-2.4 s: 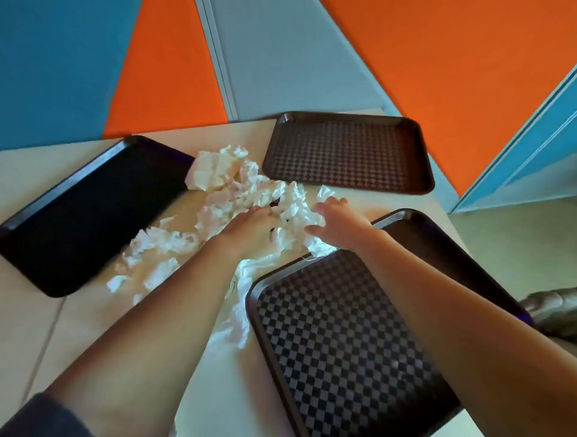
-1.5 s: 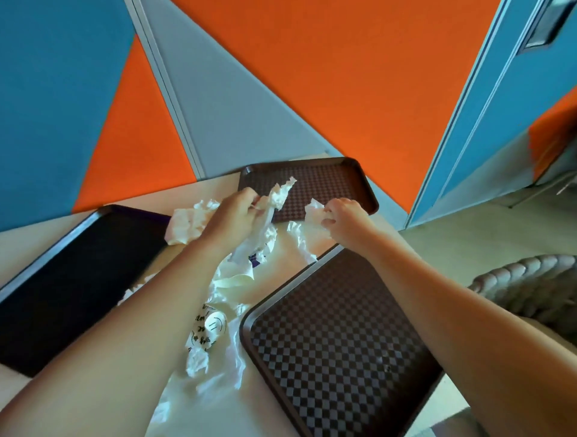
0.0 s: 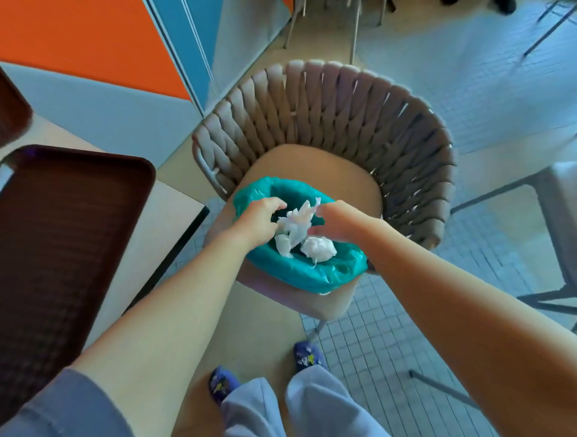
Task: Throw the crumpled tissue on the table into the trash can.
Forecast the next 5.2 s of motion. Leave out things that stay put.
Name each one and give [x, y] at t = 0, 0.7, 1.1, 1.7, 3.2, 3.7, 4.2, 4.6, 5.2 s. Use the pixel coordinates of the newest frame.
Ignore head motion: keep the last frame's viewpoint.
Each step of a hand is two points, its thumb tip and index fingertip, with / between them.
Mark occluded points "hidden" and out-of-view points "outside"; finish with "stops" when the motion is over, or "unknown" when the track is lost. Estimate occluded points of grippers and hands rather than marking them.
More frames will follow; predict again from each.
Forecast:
crumpled white tissue: [294, 225] [267, 253] hidden hidden hidden hidden hidden hidden hidden
crumpled white tissue: hidden outside outside outside [108, 168] [284, 211] [290, 238] hidden hidden
small white tissue strip: outside outside outside outside [166, 199] [310, 244] [277, 245] stops
left hand: [275, 224]/[284, 206] [108, 195]/[112, 188] outside outside [121, 173]/[117, 185] [276, 221]/[278, 217] [240, 197]/[248, 191] [6, 219]/[16, 206] outside
right hand: [307, 231]/[324, 232] [142, 190]/[154, 184] outside outside [153, 167]/[150, 163] [308, 223]/[305, 220] [272, 196]/[267, 190] [66, 199]/[69, 195] outside

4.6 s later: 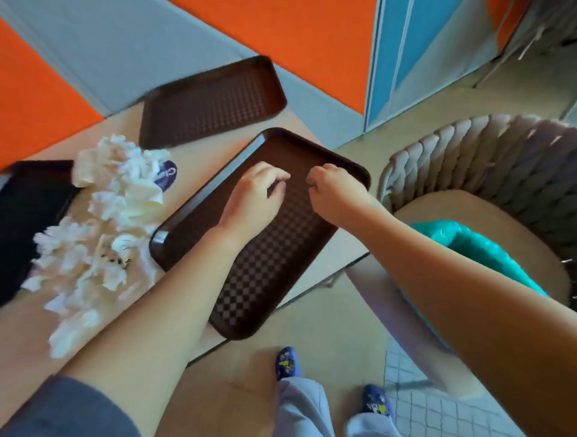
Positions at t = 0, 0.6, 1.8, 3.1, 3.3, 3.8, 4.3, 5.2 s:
paper cup with black lettering: [121, 251] [121, 251] [104, 256] [486, 249] [509, 262] [491, 285] [472, 310] hidden
pale yellow paper cup: [142, 198] [142, 198] [119, 210] [502, 238] [502, 297] [485, 304] hidden hidden
left hand: [280, 185]/[286, 178] [107, 219]/[108, 207] [103, 244]/[102, 229] [454, 221]/[443, 212] [471, 236]/[459, 225] [457, 256]/[449, 236] [268, 245]/[264, 231] [94, 398]/[87, 334]
right hand: [315, 184]/[311, 180] [138, 197]/[138, 190] [138, 198]/[130, 195] [525, 252]/[521, 238] [529, 290]/[525, 286] [502, 267]/[495, 262] [292, 226]/[289, 218] [103, 318]/[101, 288]

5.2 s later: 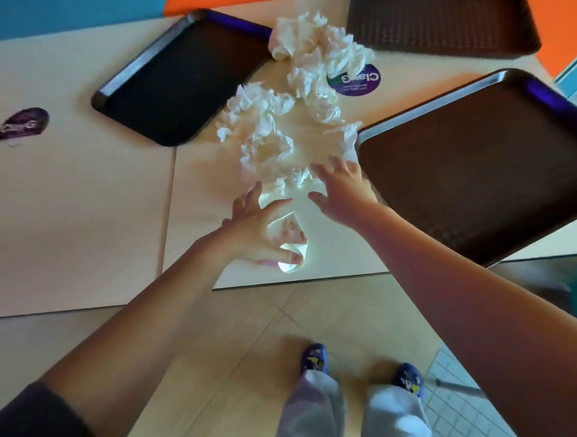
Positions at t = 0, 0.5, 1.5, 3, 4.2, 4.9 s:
crushed paper cup with tissue: [287, 241] [278, 225] [286, 160] outside outside outside
thin translucent white tissue: [344, 144] [324, 168] [303, 236] outside hidden hidden
left hand: [301, 260]/[293, 200] [292, 228]/[280, 192] [300, 171]/[291, 146] outside outside [325, 100]/[323, 93]
right hand: [312, 192]/[312, 163] [324, 194]/[308, 188] [314, 236]/[289, 212] outside outside [364, 93]/[363, 81]

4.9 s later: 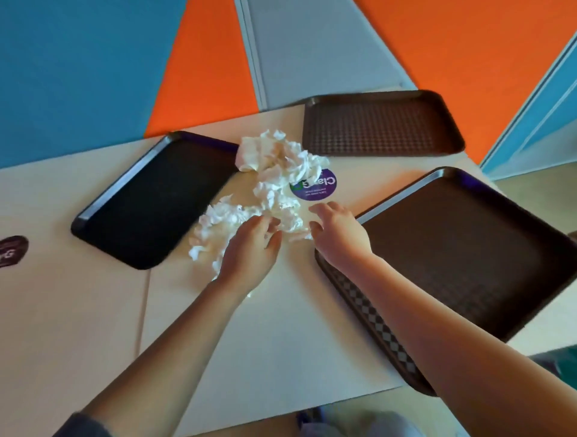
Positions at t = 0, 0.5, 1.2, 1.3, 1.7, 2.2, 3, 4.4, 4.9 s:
crumpled white tissue: [221, 261] [253, 260] [246, 243] [248, 243] [276, 239] [472, 243] outside hidden hidden
small crumpled tissue: [300, 235] [280, 237] [267, 231] [268, 233] [301, 232] [507, 258] outside hidden hidden
left hand: [280, 231]/[278, 222] [255, 268]/[256, 246] [234, 245]/[247, 234] [231, 246]/[249, 237] [259, 242]/[280, 226] [480, 249]/[501, 230] outside [476, 265]/[484, 250] [266, 233]/[269, 215]
right hand: [313, 220]/[312, 207] [291, 242]/[270, 218] [289, 236]/[276, 231] [293, 239]/[278, 231] [326, 243]/[314, 232] [527, 277]/[508, 248] outside [508, 260]/[496, 251] [303, 216]/[305, 205]

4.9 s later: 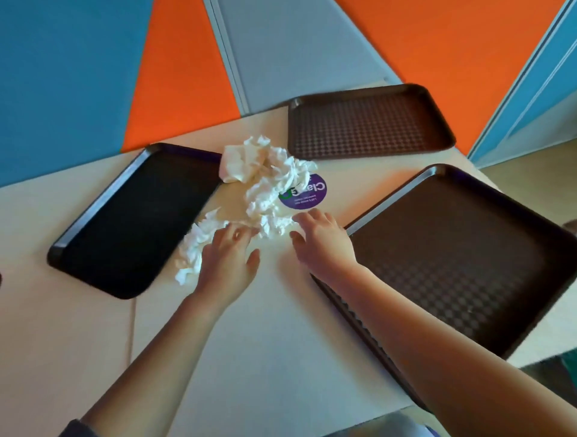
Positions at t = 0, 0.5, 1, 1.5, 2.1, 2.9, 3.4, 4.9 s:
crumpled white tissue: [198, 241] [206, 233] [232, 238] [238, 225] [400, 216] outside outside hidden
crumpled white tissue: [275, 223] [272, 218] [258, 227] [281, 224] [440, 224] outside outside hidden
small white tissue wad: [262, 195] [262, 195] [256, 208] [265, 243] [320, 249] hidden hidden hidden
left hand: [256, 251]/[257, 230] [245, 235]/[230, 220] [222, 247]/[226, 246] [236, 229]/[235, 227] [396, 222]/[410, 214] outside outside [312, 231]/[318, 206]
right hand: [293, 231]/[296, 217] [252, 238]/[251, 221] [279, 241]/[265, 240] [306, 245]/[287, 223] [465, 232]/[455, 201] outside outside [341, 216]/[345, 196]

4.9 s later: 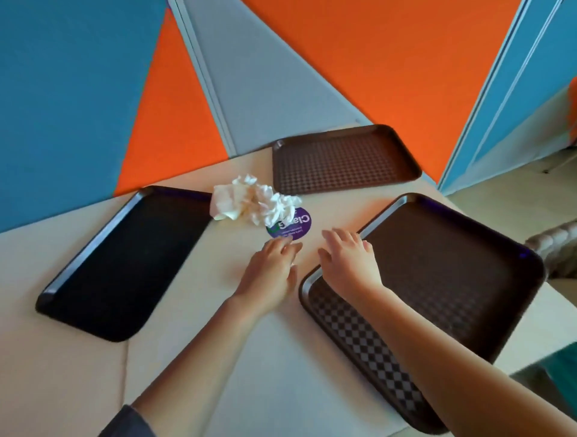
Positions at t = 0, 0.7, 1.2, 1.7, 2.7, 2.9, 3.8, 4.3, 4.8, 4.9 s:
small white tissue wad: hidden [261, 245] [244, 221] [263, 233] outside outside hidden hidden hidden hidden
crumpled white tissue: [278, 209] [275, 205] [275, 228] [293, 241] outside outside hidden hidden hidden hidden
left hand: [295, 262]/[300, 239] [251, 253]/[265, 250] [240, 236]/[251, 237] [254, 249]/[270, 241] outside outside [564, 319]/outside [330, 263]/[339, 245] [253, 240]/[253, 223] [249, 235]/[249, 218]
right hand: [320, 247]/[323, 228] [272, 225]/[270, 203] [285, 227]/[280, 224] [302, 242]/[298, 233] outside outside outside [377, 256]/[368, 235] [290, 225]/[286, 210] [284, 219]/[279, 205]

